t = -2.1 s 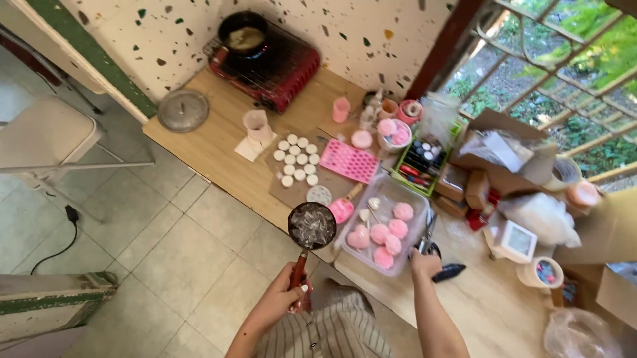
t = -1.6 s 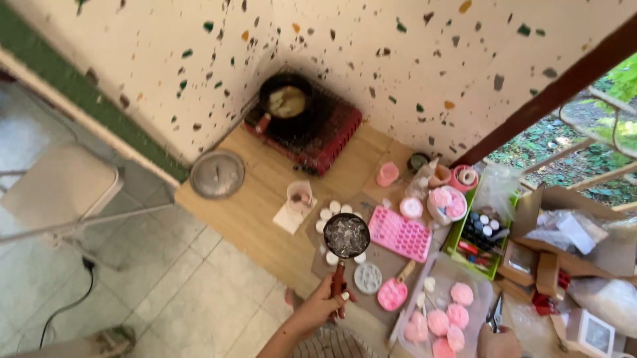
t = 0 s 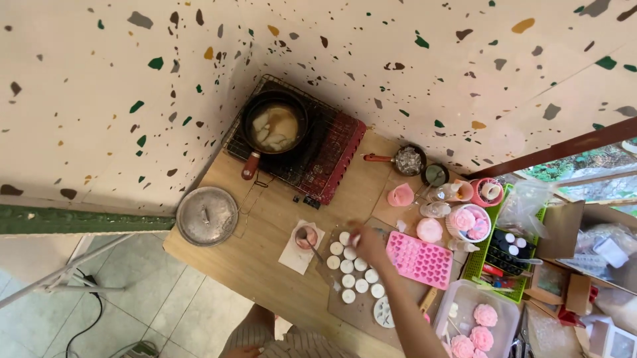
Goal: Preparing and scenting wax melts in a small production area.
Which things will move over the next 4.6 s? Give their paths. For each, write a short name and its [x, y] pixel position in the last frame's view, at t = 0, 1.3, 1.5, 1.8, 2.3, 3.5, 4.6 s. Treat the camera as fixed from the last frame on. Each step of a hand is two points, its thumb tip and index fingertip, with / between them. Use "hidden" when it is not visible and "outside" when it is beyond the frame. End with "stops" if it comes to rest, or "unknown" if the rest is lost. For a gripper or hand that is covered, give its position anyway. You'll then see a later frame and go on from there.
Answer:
metal spoon: [314, 249] [268, 153] [264, 144] [264, 141] [267, 143] [291, 139] [275, 147]
left hand: [263, 349]/[262, 338] [256, 181]/[249, 169] [255, 178]/[249, 169] [253, 176]/[252, 176] [250, 175]/[249, 177] [253, 251]/[252, 247] [263, 259]/[266, 252]
right hand: [350, 237]/[351, 220] [271, 161]/[270, 154] [266, 161]/[265, 152] [264, 159]/[263, 148] [269, 155]/[269, 148] [295, 151]/[298, 145] [278, 173]/[275, 162]

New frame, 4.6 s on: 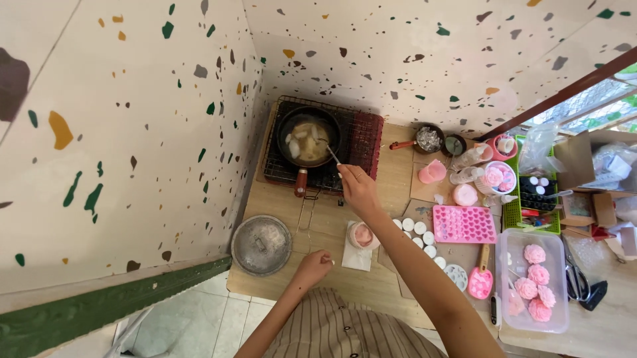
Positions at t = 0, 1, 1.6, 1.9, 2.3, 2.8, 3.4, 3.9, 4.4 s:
metal spoon: [331, 152] [369, 248] stops
left hand: [332, 262]/[330, 256] [348, 208]/[344, 211] [360, 205]/[347, 202] [358, 207]/[352, 202] [353, 212]/[345, 211] [423, 302]/[431, 278] [434, 269]/[439, 248] [469, 272]/[469, 252] [432, 262]/[429, 259]
right hand: [343, 175]/[339, 166] [382, 268]/[376, 260] [374, 266]/[373, 256] [373, 267]/[372, 258] [384, 270]/[384, 253] [434, 308]/[409, 295] [486, 305]/[493, 295] [567, 241]/[565, 239] [538, 211]/[535, 210]

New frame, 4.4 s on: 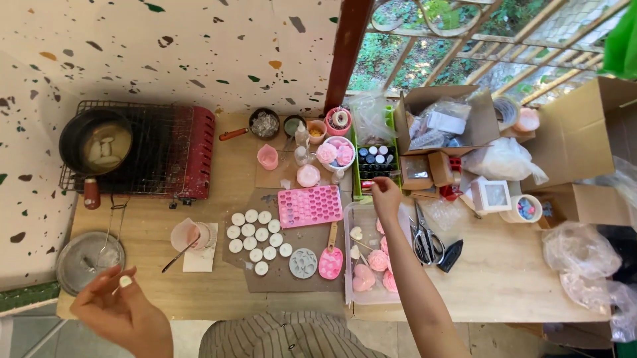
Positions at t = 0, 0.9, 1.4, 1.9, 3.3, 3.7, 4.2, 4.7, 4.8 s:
clear bottle with white label: [301, 135] [294, 122] [281, 179] [301, 243] [111, 329] [94, 293] [114, 266] [140, 249] [141, 247]
small clear bottle cap: hidden [305, 107] [301, 122] [326, 216] hidden hidden hidden [269, 269] [269, 269]
clear plastic pipette: hidden hidden hidden hidden [396, 155] [264, 217] [216, 239] [201, 241] [193, 243]
left hand: [124, 285]/[111, 284] [159, 280]/[142, 274] [294, 205]/[264, 174] [304, 278]/[308, 233] [130, 334]/[102, 319] [106, 296]/[81, 289] [123, 273]/[101, 264] [142, 261]/[120, 245] [143, 259]/[121, 244]
right hand: [374, 182]/[374, 182] [299, 109]/[309, 103] [285, 136]/[314, 140] [336, 214]/[321, 195] [401, 150]/[405, 149] [274, 212]/[275, 209] [220, 238]/[223, 236] [213, 246]/[215, 238] [207, 248]/[208, 239]

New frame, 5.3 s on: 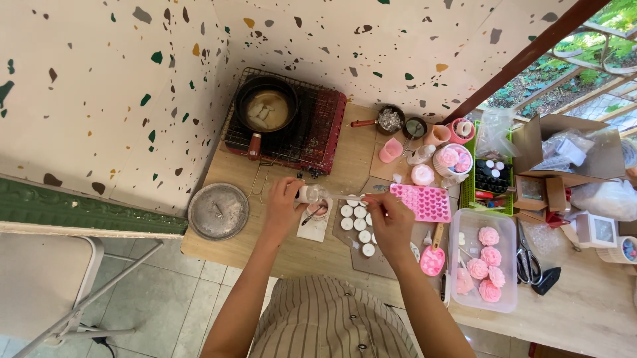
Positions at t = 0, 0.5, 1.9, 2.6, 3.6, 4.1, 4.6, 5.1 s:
clear bottle with white label: [309, 195] [309, 196] [284, 190] [279, 207] [288, 196] [296, 199] stops
clear plastic pipette: [348, 198] [333, 199] [343, 205] [332, 205] [343, 196] [327, 203] [321, 201] [323, 199]
left hand: [307, 204]/[303, 184] [309, 207]/[304, 187] [289, 200]/[278, 184] [287, 215]/[274, 200] [292, 207]/[282, 189] [294, 208]/[289, 190] stops
right hand: [368, 199]/[368, 197] [342, 198]/[344, 194] [359, 205]/[357, 205] [340, 206]/[341, 203] [363, 205]/[363, 200] [342, 205]/[344, 202] [331, 203]/[333, 200] [333, 201]/[335, 197]

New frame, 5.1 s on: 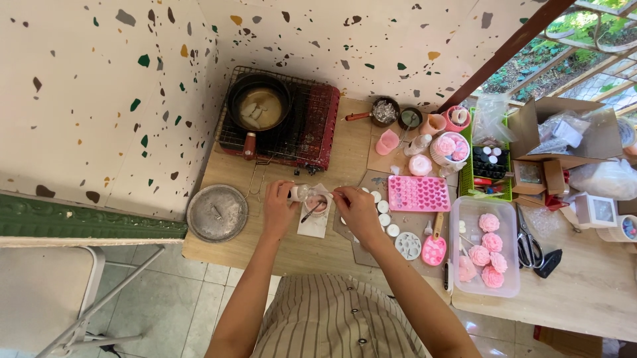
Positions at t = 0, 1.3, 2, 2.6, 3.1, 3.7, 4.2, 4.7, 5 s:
clear bottle with white label: [299, 194] [278, 194] [280, 195] [287, 194] [299, 194] [301, 195] [286, 197] [277, 207] [271, 208]
clear plastic pipette: [323, 194] [336, 201] [333, 201] [335, 194] [332, 195] [327, 196] [339, 197] [335, 201] [335, 201]
left hand: [298, 202]/[293, 185] [287, 203]/[272, 188] [286, 204]/[273, 188] [290, 203]/[281, 186] [296, 203]/[292, 185] [298, 203]/[295, 186] [290, 206]/[281, 192] [287, 213]/[272, 201] [285, 213]/[266, 200]
right hand: [334, 195]/[336, 191] [338, 204]/[342, 205] [343, 204]/[344, 203] [359, 200]/[360, 194] [347, 197]/[352, 195] [337, 198]/[341, 196] [353, 200]/[357, 200] [342, 200]/[347, 202] [341, 203]/[345, 202]

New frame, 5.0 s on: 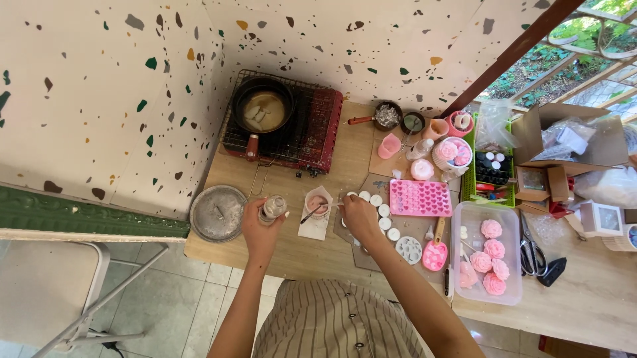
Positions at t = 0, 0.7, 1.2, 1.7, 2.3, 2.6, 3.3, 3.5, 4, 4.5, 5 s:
clear bottle with white label: [272, 210] [280, 213] [331, 196] [369, 195] [383, 202] [409, 204] [450, 212] [454, 218] [460, 231] [449, 216] [427, 146]
small clear bottle cap: [429, 234] [429, 234] [429, 234] [429, 234] [429, 234] [425, 230] [480, 205] [490, 213] [491, 222] [469, 211] [437, 137]
clear plastic pipette: [335, 204] [335, 204] [497, 194] [541, 175] hidden hidden hidden hidden hidden hidden hidden
left hand: [285, 215]/[267, 202] [295, 216]/[276, 204] [344, 203]/[327, 189] [381, 202]/[363, 188] [394, 208]/[379, 194] [419, 210]/[408, 193] [450, 226]/[445, 202] [454, 234]/[451, 210] [462, 250]/[460, 226] [449, 231]/[445, 207] [375, 259]/[373, 264]
right hand: [341, 206]/[346, 206] [341, 209]/[343, 208] [492, 197]/[490, 196] [545, 181]/[549, 180] [488, 201]/[493, 199] [426, 228]/[431, 232] [484, 207]/[481, 199] [495, 218]/[490, 208] [488, 230]/[484, 214] [467, 217]/[464, 206] [419, 148]/[421, 143]

